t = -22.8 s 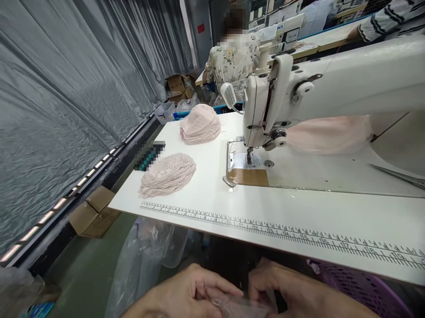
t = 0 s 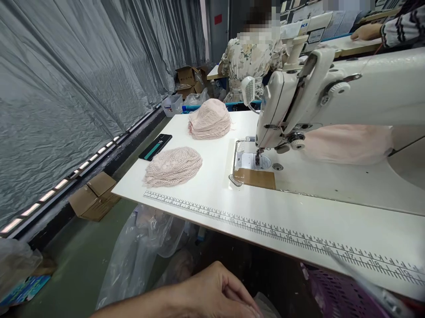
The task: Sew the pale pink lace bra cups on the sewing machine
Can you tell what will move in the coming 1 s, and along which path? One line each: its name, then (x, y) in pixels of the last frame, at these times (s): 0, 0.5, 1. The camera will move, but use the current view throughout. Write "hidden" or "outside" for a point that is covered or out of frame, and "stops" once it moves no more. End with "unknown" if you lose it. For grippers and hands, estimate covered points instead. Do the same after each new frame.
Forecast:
pale pink lace bra cup: (266, 307) (225, 242) (190, 185)

